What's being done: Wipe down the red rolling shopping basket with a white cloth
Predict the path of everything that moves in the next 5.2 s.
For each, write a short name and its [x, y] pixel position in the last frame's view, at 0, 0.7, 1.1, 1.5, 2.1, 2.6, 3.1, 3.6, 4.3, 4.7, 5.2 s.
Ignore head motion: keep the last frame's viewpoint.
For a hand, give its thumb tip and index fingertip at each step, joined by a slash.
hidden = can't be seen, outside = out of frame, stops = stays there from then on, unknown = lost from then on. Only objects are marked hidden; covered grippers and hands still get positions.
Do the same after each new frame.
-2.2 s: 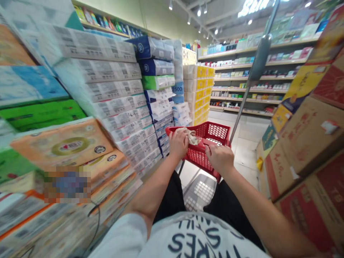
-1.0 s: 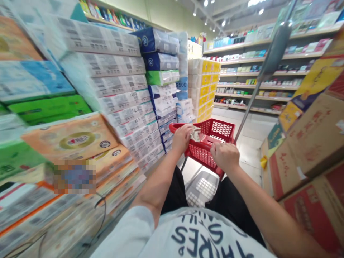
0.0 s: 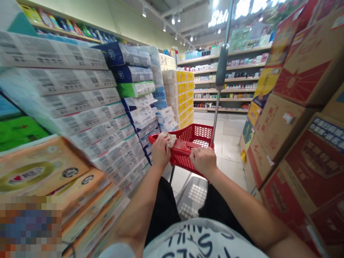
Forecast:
red rolling shopping basket: [189, 146] [191, 143] [193, 143] [195, 142] [196, 144] [202, 144] [205, 148] [204, 147] [197, 149] [193, 149] [189, 149]
white cloth: [169, 140] [181, 146] [181, 144] [176, 137] [182, 139] [184, 138] [193, 144] [190, 147] [182, 145] [181, 147] [188, 152]
left hand: [173, 146]/[176, 141] [177, 152]/[181, 147] [178, 151]/[182, 144] [179, 146]/[182, 141] [179, 146]/[180, 142] [184, 145]/[186, 140] [191, 153]/[195, 146] [197, 158]/[192, 146] [188, 158]/[182, 145] [188, 158]/[179, 142] [184, 159]/[175, 141]
right hand: [193, 151]/[195, 154] [191, 161]/[188, 150] [193, 158]/[190, 148] [198, 152]/[196, 147] [204, 150]/[201, 147] [221, 141]/[218, 145] [235, 143]/[230, 147] [196, 153]/[193, 144] [185, 154]/[182, 149] [186, 158]/[182, 151] [189, 141]/[189, 139]

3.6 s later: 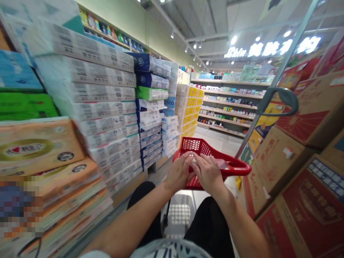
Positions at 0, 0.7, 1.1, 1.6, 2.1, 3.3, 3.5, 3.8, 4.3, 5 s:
red rolling shopping basket: [205, 161] [197, 162] [194, 161] [190, 161] [188, 159] [187, 156] [188, 156] [187, 159] [186, 160] [183, 162]
white cloth: [192, 158] [184, 156] [183, 156] [188, 163] [188, 156] [191, 155] [196, 160] [200, 166] [198, 165] [192, 168]
left hand: [197, 172]/[194, 158] [187, 170]/[184, 155] [187, 170]/[182, 151] [183, 169]/[178, 149] [181, 161]/[177, 161] [183, 157]/[180, 158] [183, 157]/[179, 158] [180, 158]/[178, 159] [173, 149]/[173, 142] [185, 154]/[186, 155]
right hand: [197, 166]/[195, 156] [185, 165]/[183, 159] [186, 169]/[182, 160] [193, 153]/[192, 151] [186, 162]/[186, 154] [193, 154]/[192, 151] [197, 152]/[196, 154] [201, 154]/[198, 157] [196, 160]/[198, 158] [194, 160]/[196, 161]

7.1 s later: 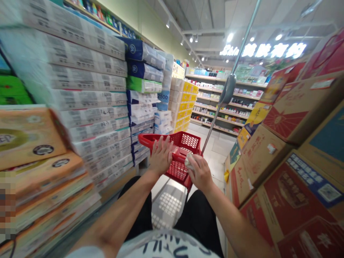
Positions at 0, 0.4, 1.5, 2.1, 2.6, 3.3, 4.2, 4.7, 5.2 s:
red rolling shopping basket: [177, 156] [177, 154] [182, 155] [184, 156] [185, 156] [184, 155] [182, 158] [184, 156] [186, 155]
white cloth: [189, 162] [185, 163] [174, 163] [174, 164] [173, 166] [174, 173] [172, 174] [170, 168] [163, 165]
left hand: [172, 154]/[175, 142] [183, 164]/[185, 154] [172, 156]/[173, 157] [170, 157]/[172, 159] [168, 156]/[171, 158] [171, 159]/[173, 154] [169, 162]/[171, 160] [166, 155]/[167, 154] [164, 152]/[166, 148]
right hand: [191, 163]/[189, 157] [188, 165]/[186, 157] [177, 168]/[172, 163] [176, 167]/[171, 162] [174, 169]/[169, 166] [175, 163]/[170, 157] [173, 154]/[169, 152] [160, 146]/[156, 148] [166, 160]/[160, 150]

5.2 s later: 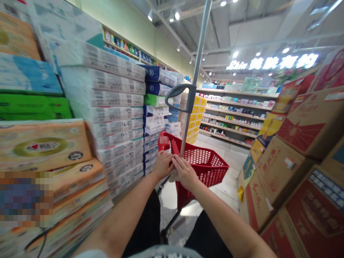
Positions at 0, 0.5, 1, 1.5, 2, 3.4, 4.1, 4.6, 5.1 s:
white cloth: [174, 174] [182, 166] [181, 164] [175, 179] [173, 176] [174, 188] [175, 193] [176, 200] [173, 201]
left hand: [175, 161]/[177, 157] [178, 157]/[176, 160] [176, 158]/[175, 161] [172, 159]/[171, 161] [174, 158]/[173, 161] [176, 160]/[175, 162] stops
right hand: [177, 169]/[171, 159] [189, 163]/[184, 155] [184, 166]/[180, 157] [180, 177]/[174, 171] [176, 182]/[172, 180] [177, 191]/[173, 188] [178, 195]/[175, 193] [178, 199]/[174, 197] [177, 202]/[173, 199]

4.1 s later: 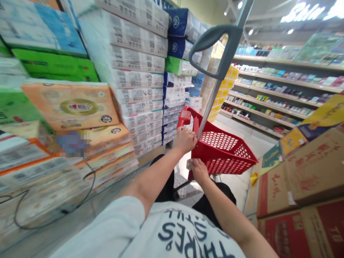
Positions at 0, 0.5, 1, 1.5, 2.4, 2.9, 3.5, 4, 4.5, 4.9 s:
red rolling shopping basket: [218, 148] [219, 148] [219, 149] [219, 149] [218, 149] [218, 148] [219, 148] [218, 150] [218, 154] [217, 155]
white cloth: [190, 164] [190, 170] [187, 170] [188, 173] [189, 158] [193, 152] [200, 141] [198, 139] [203, 123] [208, 113]
right hand: [193, 167]/[189, 164] [192, 170]/[188, 167] [190, 172]/[187, 168] [190, 175]/[188, 174] [193, 160]/[190, 157] [196, 152]/[192, 149] [203, 142]/[197, 139] [204, 136]/[198, 130] [207, 128]/[202, 120] [212, 120]/[207, 111]

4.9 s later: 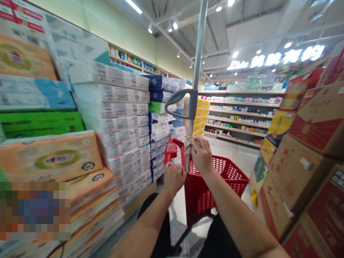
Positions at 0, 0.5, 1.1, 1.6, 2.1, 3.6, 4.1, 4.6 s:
red rolling shopping basket: [207, 181] [211, 179] [216, 182] [217, 183] [212, 181] [212, 177] stops
white cloth: [189, 144] [191, 144] [195, 138] [194, 143] [189, 168] [189, 170] [192, 173] [196, 172]
right hand: [193, 149]/[187, 142] [194, 143]/[189, 137] [199, 139]/[192, 133] [197, 142]/[190, 140] [190, 164]/[187, 165] [193, 173]/[188, 166] [194, 173]/[188, 166] [199, 174]/[195, 168]

